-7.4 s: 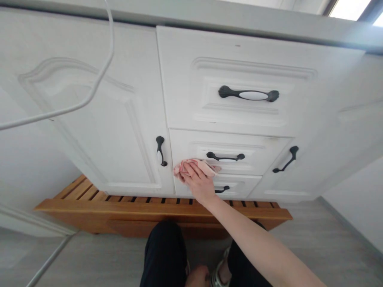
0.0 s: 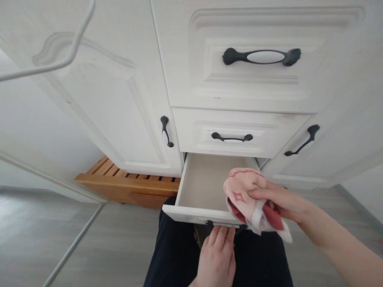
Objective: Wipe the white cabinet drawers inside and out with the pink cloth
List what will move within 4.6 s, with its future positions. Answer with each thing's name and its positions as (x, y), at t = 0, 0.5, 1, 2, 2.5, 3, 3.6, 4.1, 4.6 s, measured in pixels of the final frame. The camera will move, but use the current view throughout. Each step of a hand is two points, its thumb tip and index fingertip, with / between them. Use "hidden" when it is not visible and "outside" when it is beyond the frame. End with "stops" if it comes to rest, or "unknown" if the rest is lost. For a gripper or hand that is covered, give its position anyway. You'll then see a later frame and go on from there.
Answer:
pink patterned cloth: hidden hidden (192, 160) (212, 209) (218, 178) (222, 158) (243, 163) (249, 171) (257, 201)
white drawer with black handle: (215, 194) (222, 195) (220, 196) (224, 197) (220, 195) stops
left hand: (232, 248)/(235, 227) (229, 255)/(236, 239) (228, 253)/(235, 241) (227, 249)/(235, 242) (226, 250)/(234, 240) (226, 251)/(234, 240) (225, 247)/(233, 237) (225, 249)/(233, 241) (226, 253)/(235, 242)

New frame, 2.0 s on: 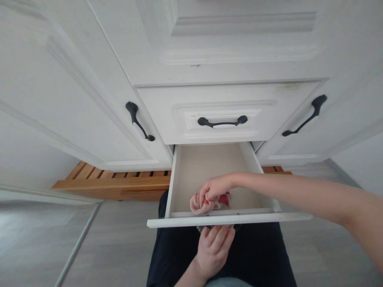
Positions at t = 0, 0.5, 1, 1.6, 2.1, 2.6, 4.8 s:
pink patterned cloth: (206, 203) (212, 168) (215, 145) (237, 147) (244, 156) (254, 187) hidden

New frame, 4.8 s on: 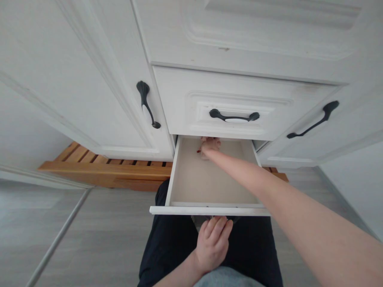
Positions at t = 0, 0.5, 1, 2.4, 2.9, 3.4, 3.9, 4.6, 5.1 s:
pink patterned cloth: hidden (188, 147) (185, 168) hidden (235, 145) (237, 173) (244, 185) (194, 147) (193, 196)

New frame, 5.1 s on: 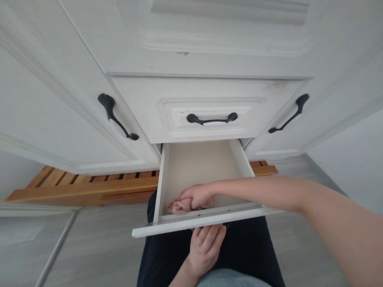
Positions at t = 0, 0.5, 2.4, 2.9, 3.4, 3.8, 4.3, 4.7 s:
pink patterned cloth: (184, 206) (201, 150) hidden (229, 155) (241, 198) (161, 204) (169, 218) (252, 198)
right hand: (195, 209)/(185, 215) (201, 151)/(194, 148) unknown

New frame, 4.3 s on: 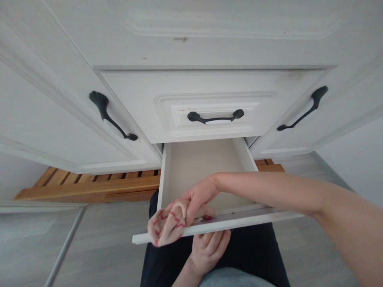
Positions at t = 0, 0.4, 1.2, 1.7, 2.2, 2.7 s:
pink patterned cloth: (171, 223) (259, 201) (179, 184) (216, 198) (237, 200) (237, 201)
right hand: (189, 229)/(180, 225) (269, 206)/(258, 205) (175, 204)/(172, 199) (217, 210)/(220, 209) (231, 201)/(243, 204) (230, 208)/(238, 207)

